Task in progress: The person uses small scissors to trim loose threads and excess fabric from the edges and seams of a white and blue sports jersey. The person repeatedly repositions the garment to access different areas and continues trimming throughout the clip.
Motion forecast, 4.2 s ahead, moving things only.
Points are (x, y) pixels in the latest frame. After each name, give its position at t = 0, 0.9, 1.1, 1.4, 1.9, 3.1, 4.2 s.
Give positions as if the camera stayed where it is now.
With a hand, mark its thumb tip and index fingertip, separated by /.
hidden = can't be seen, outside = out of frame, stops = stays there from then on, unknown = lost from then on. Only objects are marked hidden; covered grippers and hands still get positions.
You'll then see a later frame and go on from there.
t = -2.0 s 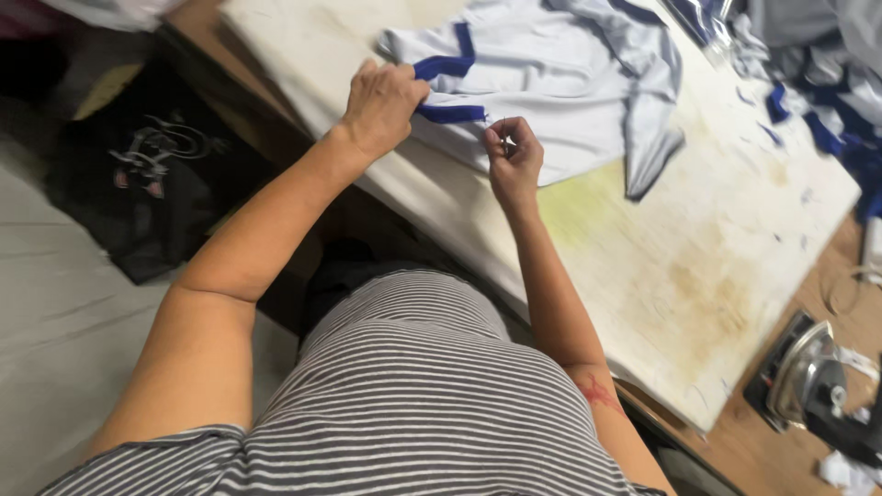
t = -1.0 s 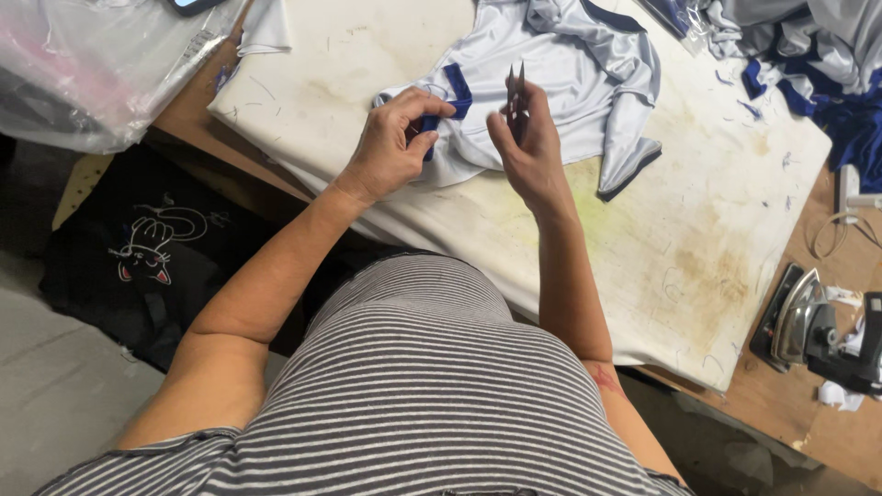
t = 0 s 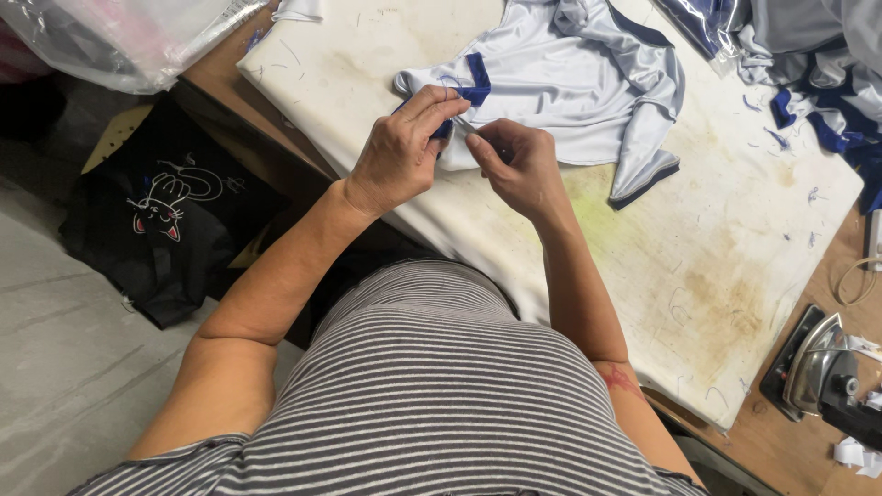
small thread scissors: (482, 141) (482, 128) (480, 132) (492, 129) (501, 134) (481, 152) (512, 157)
left hand: (439, 137)/(465, 104) (440, 133)/(457, 80) (425, 107)/(428, 100) (370, 94)/(376, 91) (461, 142)/(452, 84) (455, 156)/(481, 133) (468, 147)/(464, 142)
right hand: (469, 137)/(472, 146) (455, 134)/(459, 135) (459, 138)/(466, 141) (469, 132)/(475, 135) (484, 130)/(476, 127) (483, 145)/(486, 159) (496, 155)/(500, 140)

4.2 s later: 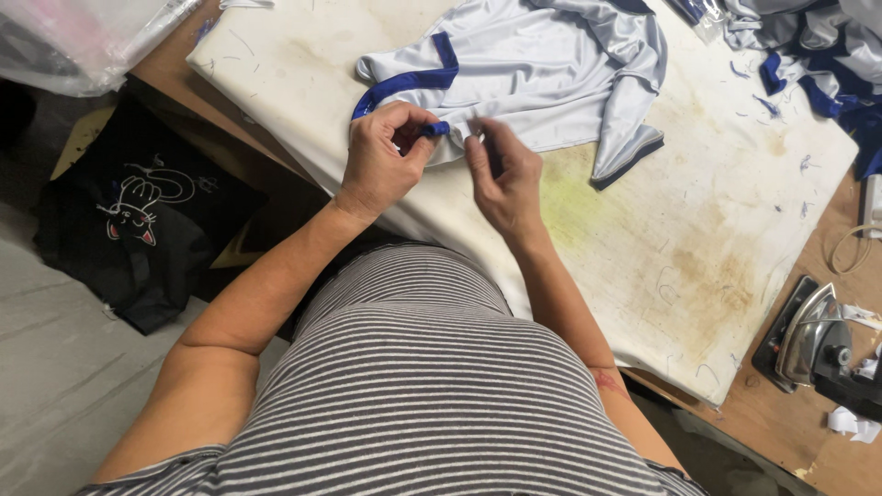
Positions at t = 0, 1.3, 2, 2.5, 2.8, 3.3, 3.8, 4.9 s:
blue and white sports jersey: (544, 76) (527, 93) (563, 65) outside (496, 93) (496, 109) (498, 107) (518, 87)
small thread scissors: (485, 142) (569, 241) (509, 45) outside (513, 188) (480, 136) (436, 153) (647, 257)
left hand: (439, 133)/(434, 128) (371, 95)/(390, 80) (458, 39)/(457, 45) outside (353, 109)/(380, 115) (418, 146)/(413, 138) (406, 133)/(400, 135) (445, 141)/(440, 133)
right hand: (468, 140)/(472, 124) (540, 249)/(539, 237) (462, 59)/(475, 61) outside (491, 189)/(492, 172) (473, 141)/(475, 131) (427, 164)/(431, 152) (533, 199)/(532, 193)

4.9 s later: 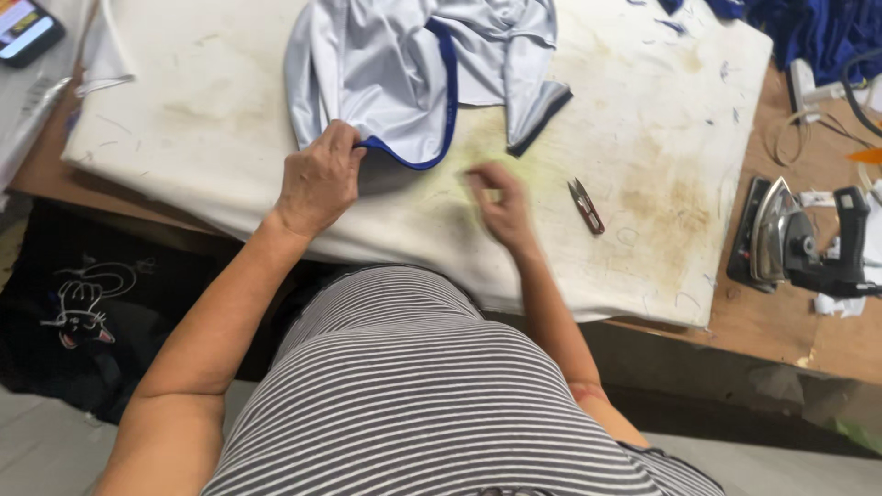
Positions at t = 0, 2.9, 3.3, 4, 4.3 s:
blue and white sports jersey: (413, 76) (438, 128) (446, 119) (411, 28) (320, 57)
left hand: (360, 151)/(351, 144) (546, 187)/(556, 177) (421, 130)/(404, 64) (127, 54)/(94, 33) (129, 95)/(90, 49)
right hand: (471, 179)/(469, 174) (379, 81)/(355, 87) (399, 38)/(378, 37) outside (733, 40)/(759, 8)

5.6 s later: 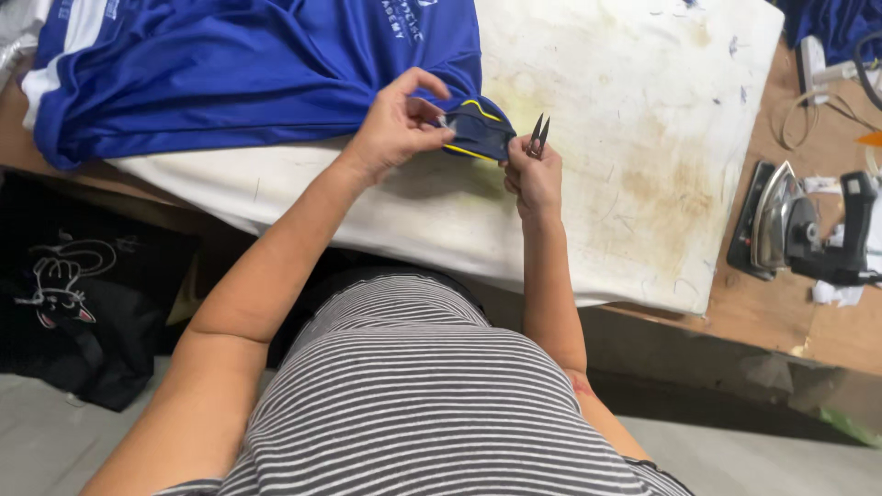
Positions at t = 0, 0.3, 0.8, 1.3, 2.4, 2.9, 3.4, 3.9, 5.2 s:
blue and white sports jersey: (269, 69) (280, 94) (285, 79) (282, 77) (281, 63) (242, 51) (333, 93) (284, 85) (287, 81)
small thread scissors: (537, 139) (513, 155) (567, 119) (503, 133) (533, 82) outside (586, 52) (488, 135) (557, 60)
left hand: (451, 135)/(444, 105) (482, 157)/(476, 136) (471, 136)/(466, 126) (468, 132)/(471, 117) (414, 192)/(420, 181) (397, 37)/(391, 32) (314, 10)/(313, 8) (382, 52)/(377, 28) (478, 101)/(486, 99)
right hand: (511, 139)/(512, 145) (495, 155)/(502, 145) (525, 128)/(508, 126) (486, 137)/(471, 157) (509, 99)/(499, 114) outside (576, 61)/(571, 46) (485, 138)/(471, 118) (507, 76)/(499, 79)

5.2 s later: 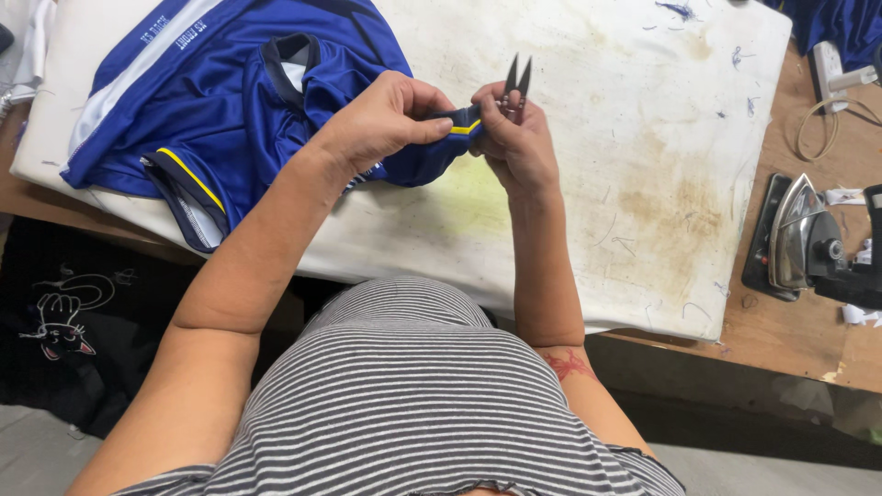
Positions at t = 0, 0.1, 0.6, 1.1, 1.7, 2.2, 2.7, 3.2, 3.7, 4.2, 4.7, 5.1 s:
blue and white sports jersey: (255, 117) (253, 112) (251, 111) (250, 113) (249, 112) (250, 111) (249, 116) (294, 101) (348, 128) (385, 110) (408, 123) (397, 135)
small thread scissors: (514, 90) (497, 85) (477, 108) (476, 106) (476, 104) (479, 103) (472, 103) (567, 132) (578, 67) outside (556, 147) (540, 225)
left hand: (453, 128)/(463, 125) (456, 115)/(462, 111) (451, 101)/(454, 96) (450, 96)/(453, 92) (452, 97)/(456, 92) (446, 93)/(450, 88) (449, 100)/(454, 97) (360, 146)/(366, 135) (161, 133)/(125, 106) unknown
right hand: (486, 100)/(479, 103) (474, 93)/(470, 98) (489, 103)/(478, 124) (480, 100)/(476, 125) (479, 101)/(474, 124) (484, 101)/(478, 126) (476, 100)/(472, 125) (543, 153)/(543, 143) (390, 165)/(380, 137) outside (561, 170)/(600, 128) (540, 209)/(565, 191)

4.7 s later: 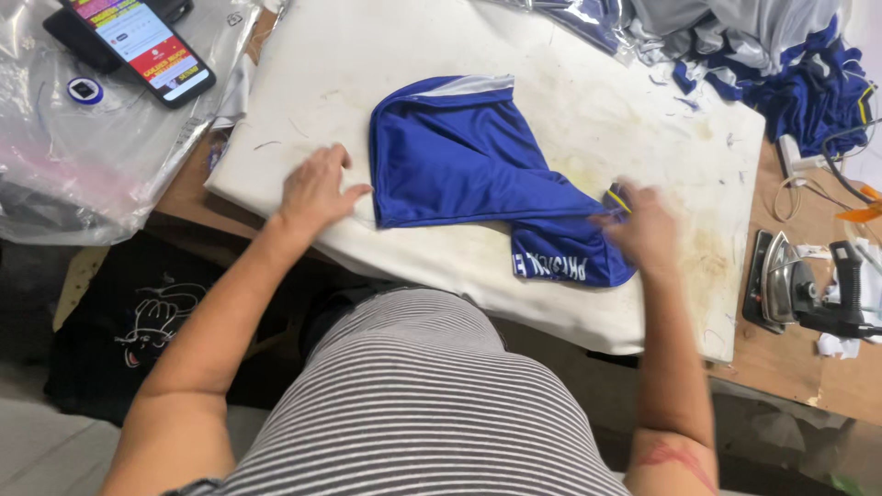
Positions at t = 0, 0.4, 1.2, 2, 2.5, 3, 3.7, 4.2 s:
blue and white sports jersey: (482, 172) (489, 181) (635, 111) (517, 150) stops
small thread scissors: (616, 198) (586, 260) hidden (358, 173) (374, 184) (361, 204) stops
left hand: (367, 190)/(345, 161) (387, 191)/(384, 187) (399, 124)/(400, 61) (330, 209)/(329, 208) stops
right hand: (610, 217)/(640, 187) (586, 246)/(608, 233) (778, 196)/(787, 172) (356, 177)/(356, 177) (366, 195)/(369, 178) (359, 210)/(368, 194) stops

